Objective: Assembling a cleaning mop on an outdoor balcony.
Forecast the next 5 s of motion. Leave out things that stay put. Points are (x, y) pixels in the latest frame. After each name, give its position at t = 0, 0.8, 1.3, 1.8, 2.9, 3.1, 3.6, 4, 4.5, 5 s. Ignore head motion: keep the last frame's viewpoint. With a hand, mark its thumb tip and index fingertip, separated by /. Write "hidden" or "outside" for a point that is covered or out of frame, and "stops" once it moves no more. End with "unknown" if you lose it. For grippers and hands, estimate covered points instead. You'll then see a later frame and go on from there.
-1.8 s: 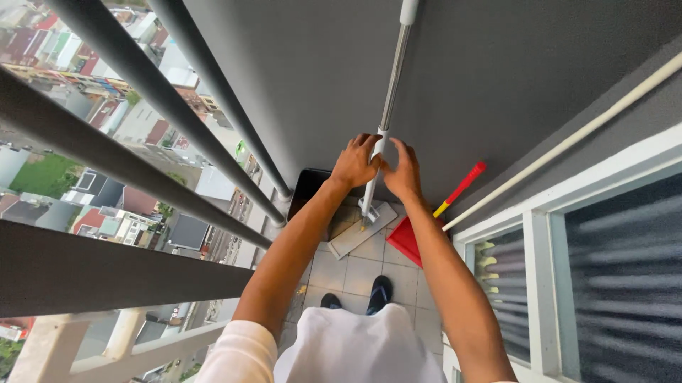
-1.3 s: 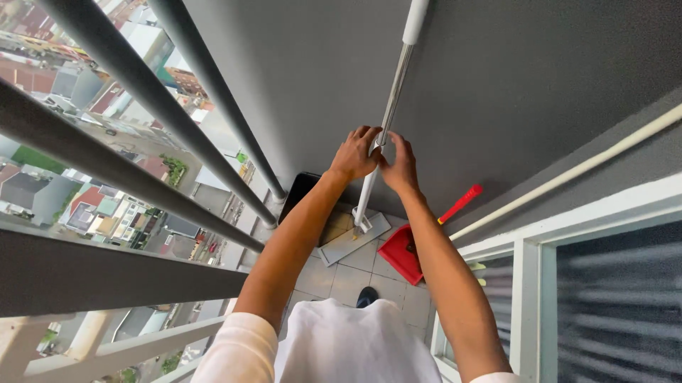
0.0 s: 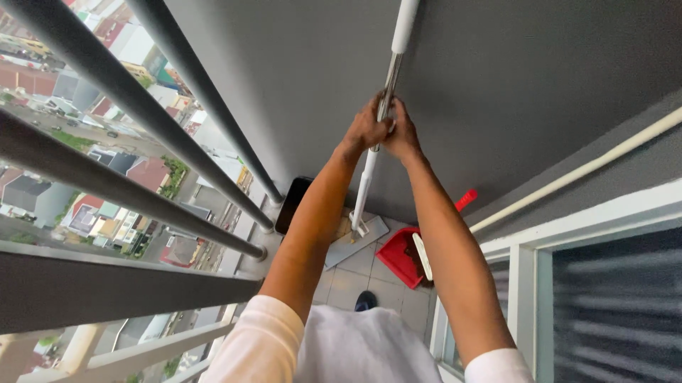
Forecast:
white flat mop with metal pole: (376, 144) (379, 131) (369, 164) (359, 195) (397, 215) (403, 224) (393, 262) (379, 365) (367, 371) outside
left hand: (389, 123)/(382, 89) (391, 125)/(382, 93) (387, 129)/(382, 115) (404, 120)/(396, 144) (427, 145)/(420, 165) (430, 158)/(423, 176) (417, 201)/(412, 216) (407, 264)/(401, 272) (400, 325)/(393, 329) (380, 374)/(374, 372)
right hand: (373, 128)/(389, 95) (375, 127)/(390, 95) (364, 135)/(377, 124) (357, 154)/(372, 140) (374, 181)/(384, 163) (375, 188)/(384, 169) (365, 214)/(368, 195) unknown

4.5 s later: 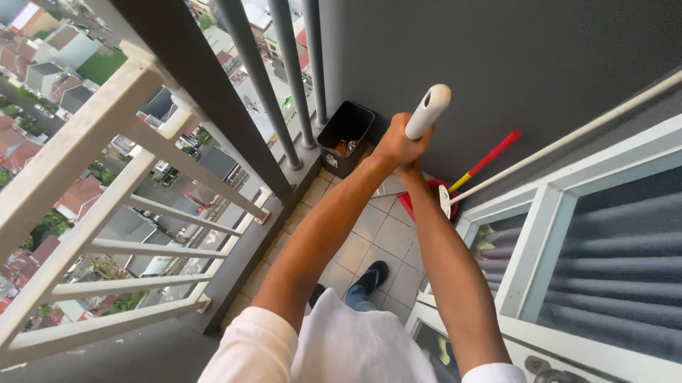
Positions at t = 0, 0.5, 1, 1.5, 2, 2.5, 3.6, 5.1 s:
white flat mop with metal pole: (399, 157) (381, 172) (370, 179) (376, 188) (377, 200) (376, 211) (364, 240) (365, 256)
left hand: (433, 127)/(424, 137) (411, 152)/(404, 160) (396, 159)/(393, 165) (406, 173)/(398, 182) (405, 191)/(397, 196) (404, 213)/(397, 216) (398, 227)/(381, 242) (397, 272)/(379, 281)
right hand: (386, 141)/(396, 127) (365, 158)/(372, 148) (358, 163)/(362, 152) (360, 172)/(369, 161) (361, 185)/(365, 175) (363, 190)/(367, 182) (351, 210)/(359, 196) (370, 233)/(369, 230)

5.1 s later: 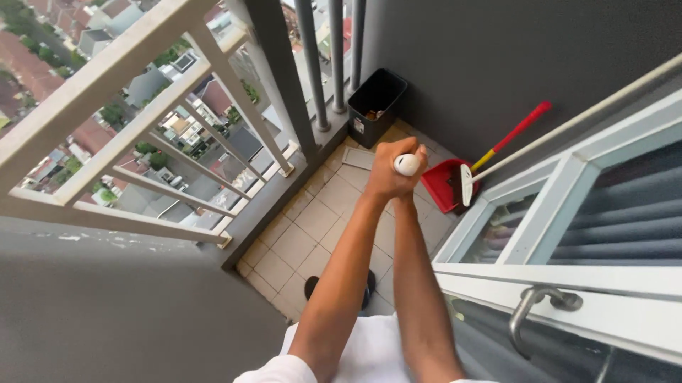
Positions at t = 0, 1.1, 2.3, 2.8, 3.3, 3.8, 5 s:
white flat mop with metal pole: (392, 165) (381, 199) (392, 185) (391, 192) (384, 200) (380, 190) (378, 212)
left hand: (427, 149)/(409, 161) (422, 199)/(397, 215) (433, 187)/(410, 201) (440, 200)/(418, 220) (437, 205)/(413, 227) (430, 207)/(405, 227) (429, 222)/(409, 239)
right hand: (395, 160)/(394, 159) (393, 191)/(384, 191) (394, 182)/(387, 184) (391, 189)/(396, 177) (403, 197)/(389, 199) (395, 197)/(382, 196) (375, 205)/(376, 190)

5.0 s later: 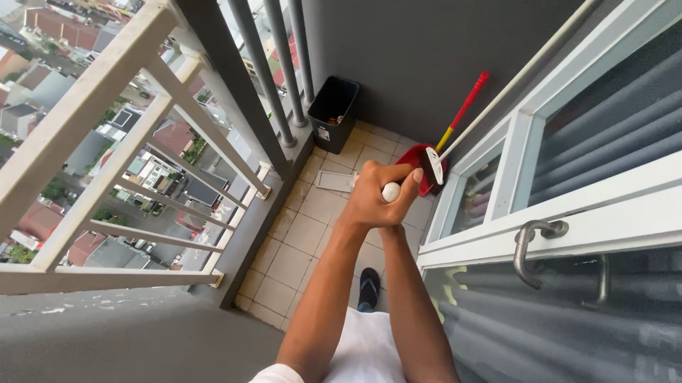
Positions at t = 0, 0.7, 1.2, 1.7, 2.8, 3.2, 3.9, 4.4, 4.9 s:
white flat mop with metal pole: (371, 186) (357, 178) (372, 179) (387, 195) (371, 188) (375, 184) (372, 188) (378, 181) (386, 156)
left hand: (420, 173)/(406, 195) (407, 191)/(383, 208) (421, 193)/(403, 210) (445, 204)/(431, 223) (418, 198)/(399, 212) (425, 199)/(405, 214) (417, 197)/(404, 211) (424, 163)/(410, 185) (441, 107)/(423, 129)
right hand: (365, 185)/(363, 173) (363, 192)/(357, 185) (385, 188)/(375, 195) (411, 201)/(397, 202) (389, 192)/(371, 192) (387, 188)/(379, 195) (367, 190)/(373, 187) (398, 169)/(382, 164) (377, 130)/(389, 116)

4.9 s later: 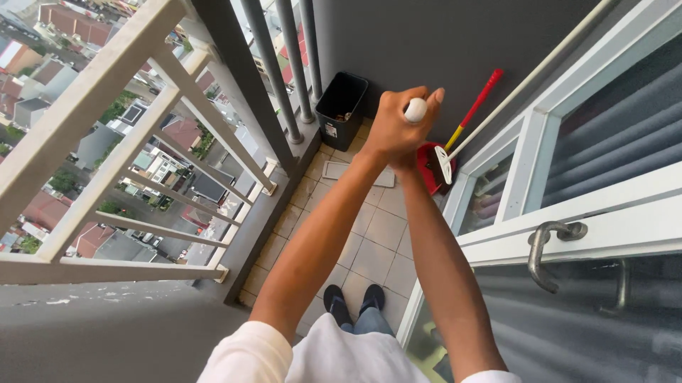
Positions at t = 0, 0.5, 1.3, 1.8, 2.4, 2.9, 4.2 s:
white flat mop with metal pole: (387, 147) (384, 148) (374, 159) (367, 156) (360, 162) (360, 170) (331, 157)
left hand: (442, 95)/(423, 119) (438, 93)/(425, 121) (411, 130)/(392, 148) (384, 146)/(381, 141) (376, 154)/(373, 147) (373, 162)/(363, 141) (329, 145)/(314, 129)
right hand: (379, 122)/(391, 108) (375, 123)/(380, 110) (366, 149)/(382, 135) (382, 149)/(374, 145) (354, 160)/(357, 156) (357, 161)/(358, 167) (329, 158)/(328, 149)

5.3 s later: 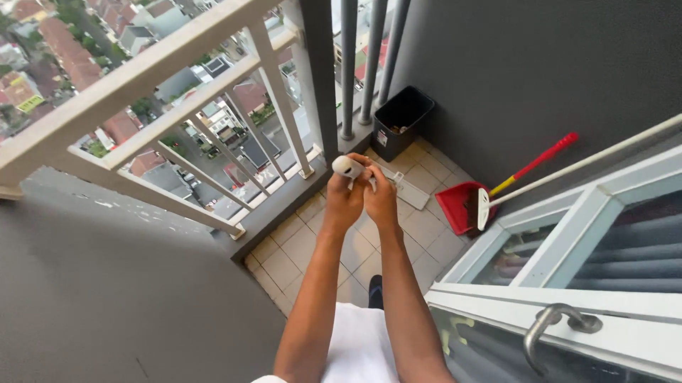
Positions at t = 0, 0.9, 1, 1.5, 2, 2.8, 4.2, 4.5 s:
white flat mop with metal pole: (370, 179) (348, 191) (345, 189) (347, 180) (351, 178) (328, 192) (329, 192) (339, 186)
left hand: (369, 175)/(366, 163) (336, 186)/(333, 178) (331, 185)/(327, 175) (334, 179)/(336, 167) (342, 177)/(340, 166) (320, 189)/(308, 178) (318, 173)/(314, 175) (329, 168)/(326, 167)
right hand: (366, 179)/(367, 165) (339, 191)/(341, 178) (333, 191)/(337, 179) (340, 181)/(342, 169) (346, 182)/(348, 167) (328, 194)/(325, 183) (324, 189)/(318, 172) (330, 182)/(324, 164)

